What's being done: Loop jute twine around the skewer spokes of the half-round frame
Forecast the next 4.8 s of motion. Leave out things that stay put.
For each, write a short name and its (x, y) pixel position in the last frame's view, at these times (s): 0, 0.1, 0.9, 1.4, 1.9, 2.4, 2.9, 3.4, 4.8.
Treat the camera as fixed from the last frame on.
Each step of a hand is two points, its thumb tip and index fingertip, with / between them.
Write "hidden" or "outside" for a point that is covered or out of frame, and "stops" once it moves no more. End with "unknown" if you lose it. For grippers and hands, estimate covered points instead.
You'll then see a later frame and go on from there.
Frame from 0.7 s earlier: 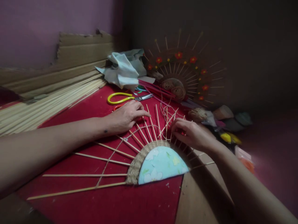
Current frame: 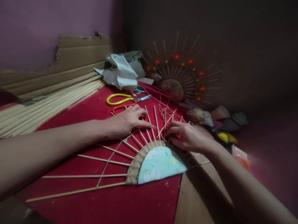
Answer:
jute twine strand: (162, 133) (162, 133) (167, 126) (155, 118) (154, 115) (153, 113) (152, 115) (154, 116) (175, 126)
right hand: (175, 138)/(166, 140) (172, 136)/(166, 141) (178, 123)/(177, 126) (154, 104)/(152, 105) (153, 102)/(152, 101) (156, 98)/(151, 99) (153, 102)/(151, 102) (158, 103)/(157, 104) (205, 127)/(205, 128)

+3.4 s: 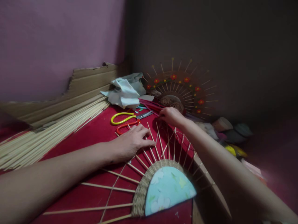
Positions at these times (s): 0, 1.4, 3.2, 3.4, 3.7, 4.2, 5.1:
jute twine strand: (158, 132) (180, 141) (180, 153) (179, 152) (168, 146) stops
pink hot glue gun: outside outside outside (257, 192) (201, 159) (195, 158) (193, 158)
right hand: (160, 118)/(159, 119) (210, 141)/(210, 142) outside (235, 195)/(222, 215) (191, 162)/(195, 180) (186, 160)/(180, 148) (187, 160)/(178, 148)

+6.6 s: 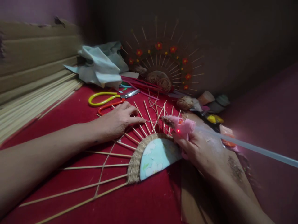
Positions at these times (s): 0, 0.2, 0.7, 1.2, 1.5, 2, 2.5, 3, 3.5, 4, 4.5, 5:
half-round fan frame with skewer spokes: (150, 146) (150, 146) (150, 145) (150, 144) (150, 142) (151, 143) (150, 143) (149, 144) (149, 144) (149, 142) stops
jute twine strand: (156, 122) (156, 122) (158, 122) (160, 123) (161, 122) (162, 121) (158, 123) (161, 115) (161, 113) stops
pink hot glue gun: (183, 128) (180, 127) (206, 122) (234, 144) (240, 171) (245, 189) stops
left hand: (136, 122)/(145, 122) (136, 122)/(146, 123) (136, 121)/(145, 122) (135, 120)/(145, 122) (135, 121)/(145, 121) (138, 120)/(146, 119) (133, 117)/(141, 114) (153, 116)/(156, 116) (155, 118)/(156, 115) (154, 117)/(155, 114) (157, 119)/(159, 111) (160, 118)/(158, 112)
right hand: (177, 132)/(167, 121) (176, 131)/(165, 120) (192, 127)/(191, 136) (217, 149)/(216, 156) (235, 177)/(236, 172) (238, 168)/(233, 161) (166, 127)/(164, 127) (166, 118)/(163, 118) (166, 115)/(163, 116) (165, 118)/(162, 117) (163, 117)/(162, 113) (164, 115)/(162, 112)

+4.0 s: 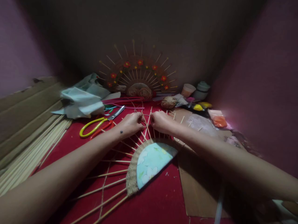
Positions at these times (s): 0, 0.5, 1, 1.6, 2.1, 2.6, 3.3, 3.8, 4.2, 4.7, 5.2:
half-round fan frame with skewer spokes: (146, 151) (145, 149) (144, 149) (138, 150) (141, 158) (147, 161) (149, 163) (149, 167) (150, 171) (138, 164) (141, 165)
jute twine strand: (148, 121) (148, 121) (148, 121) (147, 113) (157, 119) (163, 124) (166, 126) (181, 120) (177, 103) (170, 136) (168, 138)
left hand: (143, 127)/(143, 123) (147, 127)/(146, 120) (148, 126)/(145, 121) (138, 102)/(139, 104) (152, 124)/(153, 122) unknown
right hand: (153, 124)/(151, 124) (152, 123)/(151, 120) (152, 121)/(150, 119) (155, 115)/(152, 116) (165, 120)/(161, 118) (166, 125)/(165, 118) (172, 124)/(166, 123) (197, 111)/(192, 112) (200, 69)/(190, 75) (187, 142)/(181, 144) (179, 150)/(178, 143)

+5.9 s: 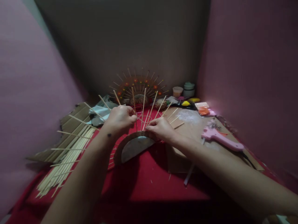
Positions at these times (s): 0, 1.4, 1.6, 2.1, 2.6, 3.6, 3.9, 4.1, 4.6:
half-round fan frame with skewer spokes: (132, 139) (127, 143) (126, 144) (132, 137) (133, 135) (134, 134) (135, 134) (136, 135) (137, 136)
jute twine strand: (142, 123) (148, 125) (146, 125) (144, 121) (148, 117) (151, 119) (152, 121) (153, 123) (155, 124)
left hand: (135, 118)/(136, 123) (149, 132)/(148, 123) (144, 128)/(146, 120) (141, 118)/(142, 120) (142, 116)/(143, 111) (150, 118)/(147, 120) (149, 120)/(147, 122) (150, 122)/(146, 125) (151, 123)/(151, 123)
right hand: (147, 128)/(147, 134) (147, 129)/(149, 132) (146, 128)/(148, 132) (146, 126)/(148, 131) (153, 120)/(154, 124) (155, 122)/(155, 125) (157, 123)/(157, 126) (159, 125)/(157, 128) (160, 125)/(158, 127)

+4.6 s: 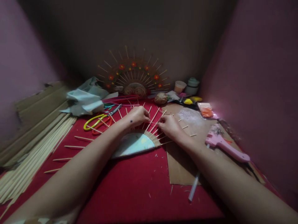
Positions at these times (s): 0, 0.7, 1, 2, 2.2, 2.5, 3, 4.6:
jute twine strand: (154, 122) (159, 118) (159, 119) (153, 119) (152, 120) (153, 120) (153, 121) (156, 119)
pink hot glue gun: (223, 144) (223, 144) (219, 139) (175, 121) (171, 123) (167, 122) (167, 122) hidden
right hand: (160, 123)/(157, 125) (172, 116)/(169, 115) (218, 129)/(214, 121) (171, 131)/(174, 140) (167, 130)/(169, 142) (165, 129)/(157, 130) (164, 129)/(168, 141) unknown

